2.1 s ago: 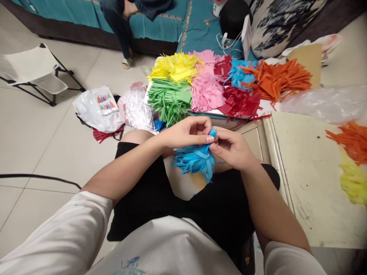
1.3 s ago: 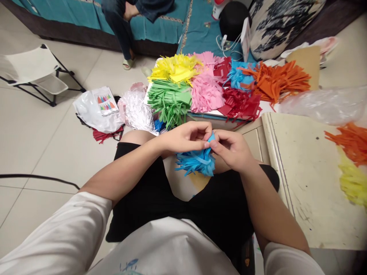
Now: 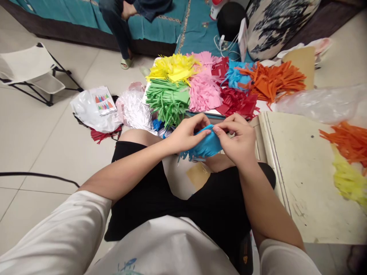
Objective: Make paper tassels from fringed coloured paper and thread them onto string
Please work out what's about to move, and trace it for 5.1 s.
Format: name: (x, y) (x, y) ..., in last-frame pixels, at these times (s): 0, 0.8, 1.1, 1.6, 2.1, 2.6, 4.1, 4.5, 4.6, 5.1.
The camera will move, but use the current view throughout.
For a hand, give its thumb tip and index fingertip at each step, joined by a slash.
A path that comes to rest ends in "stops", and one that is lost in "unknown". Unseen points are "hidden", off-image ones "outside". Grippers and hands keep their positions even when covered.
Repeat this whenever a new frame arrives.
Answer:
blue fringed paper stack: (203, 146) (204, 149) (202, 150) (203, 149) (204, 151) (203, 151) (173, 167) (174, 162) (175, 161) (176, 158)
left hand: (216, 133)/(209, 128) (217, 126)/(208, 130) (217, 129)/(208, 130) (211, 130)/(206, 132) (210, 131)/(210, 131) (208, 131)/(209, 131) (201, 116)/(209, 115) (202, 116)/(207, 116) (201, 114)/(205, 116) (193, 111)/(195, 112)

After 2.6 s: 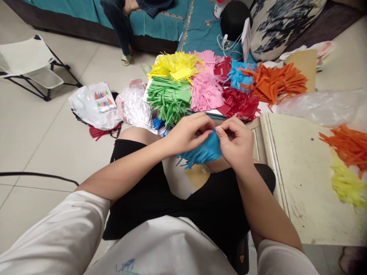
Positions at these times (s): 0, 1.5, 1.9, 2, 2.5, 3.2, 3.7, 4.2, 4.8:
blue fringed paper stack: (204, 151) (173, 166) (174, 162) (174, 161) (174, 157) (206, 147) (206, 150) (205, 153) (208, 155)
left hand: (210, 131)/(211, 131) (203, 115)/(211, 115) (204, 116)/(209, 116) (203, 114)/(208, 115) (195, 110)/(198, 112) (211, 139)/(199, 137) (213, 143)/(198, 139) (222, 136)/(201, 140) (217, 138)/(203, 139)

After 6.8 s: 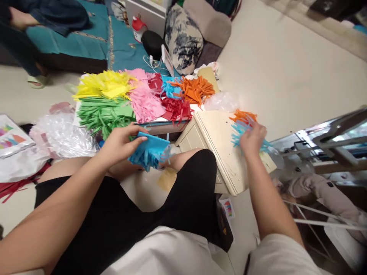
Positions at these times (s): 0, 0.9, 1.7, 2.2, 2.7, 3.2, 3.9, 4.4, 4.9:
blue fringed paper stack: (149, 150) (195, 88) (190, 89) stops
blue fringed paper sheet: (244, 135) (224, 140) stops
red fringed paper sheet: (177, 109) (177, 109) (177, 105) (170, 142) (189, 132) (212, 121) stops
red fringed paper stack: hidden hidden hidden (168, 107) (168, 107) (168, 104) (180, 97) (136, 140) (142, 148)
left hand: (148, 138)/(147, 136) (135, 125)/(133, 116) (140, 129)/(140, 121) (140, 125)/(141, 124) (144, 128)/(144, 123) (143, 129)/(143, 125) (140, 125)/(139, 122) (145, 134)/(146, 123) (151, 141)/(150, 145)
right hand: (241, 127)/(244, 128) (205, 106)/(203, 106) (189, 105)/(186, 105) (193, 132)/(188, 137) unknown

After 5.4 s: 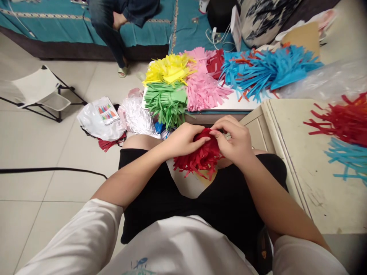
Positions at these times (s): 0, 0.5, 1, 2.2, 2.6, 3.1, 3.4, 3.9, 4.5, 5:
red fringed paper stack: (200, 154) (197, 154) (203, 155) (193, 154) (201, 153) (202, 157) (202, 148) (205, 147) (198, 150) (201, 146)
red fringed paper sheet: hidden hidden hidden hidden hidden hidden hidden (223, 134) (352, 120) (352, 120)
left hand: (209, 139)/(199, 143) (218, 141)/(201, 144) (214, 137)/(203, 142) (215, 143)/(197, 143) (203, 141)/(206, 142) (202, 139)/(207, 139) (199, 133)/(201, 134) (197, 128)/(195, 129) (199, 128)/(195, 128) (198, 123)/(198, 120)
right hand: (212, 129)/(213, 136) (207, 131)/(213, 136) (212, 127)/(217, 132) (212, 139)/(217, 142) (216, 141)/(219, 144) (215, 140)/(219, 143) (210, 133)/(211, 134) (235, 112)/(234, 119) outside (206, 129)/(209, 132)

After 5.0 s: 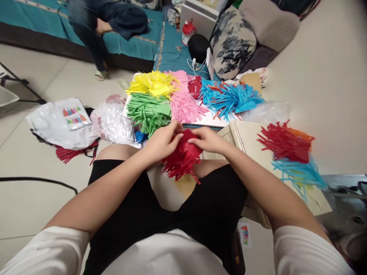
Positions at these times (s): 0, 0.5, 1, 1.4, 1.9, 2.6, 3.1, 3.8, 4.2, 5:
red fringed paper stack: (183, 157) (201, 122) (212, 100) stops
pink fringed paper stack: (187, 108) (187, 108) (180, 108) (181, 115) (179, 119) (188, 134) (187, 157) (185, 158) (186, 153) (188, 147)
left hand: (181, 135)/(181, 133) (184, 140)/(188, 140) (188, 154)/(187, 159) (189, 153)/(184, 159) (187, 149)/(184, 155) (176, 123)/(177, 123) (192, 151)/(191, 151) (187, 151)/(181, 153) (186, 148)/(185, 142) (188, 138)/(178, 139)

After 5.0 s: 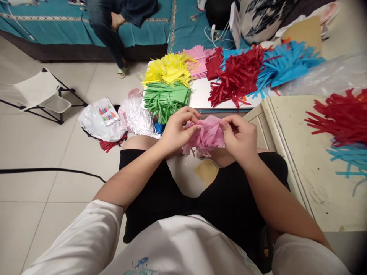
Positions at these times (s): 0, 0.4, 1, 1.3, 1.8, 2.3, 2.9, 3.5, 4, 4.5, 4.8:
pink fringed paper stack: (205, 135) (203, 136) (200, 137) (197, 136) (196, 139) (201, 138) (204, 137) (203, 133) (199, 131) (200, 144) (199, 91)
left hand: (205, 124)/(195, 127) (203, 119)/(190, 122) (208, 123)/(196, 124) (208, 121)/(193, 121) (209, 126)/(194, 125) (207, 125)/(203, 124) (196, 130)/(204, 122) (204, 124)/(195, 124) (203, 119)/(189, 119) (203, 129)/(197, 128) (190, 113)/(191, 101)

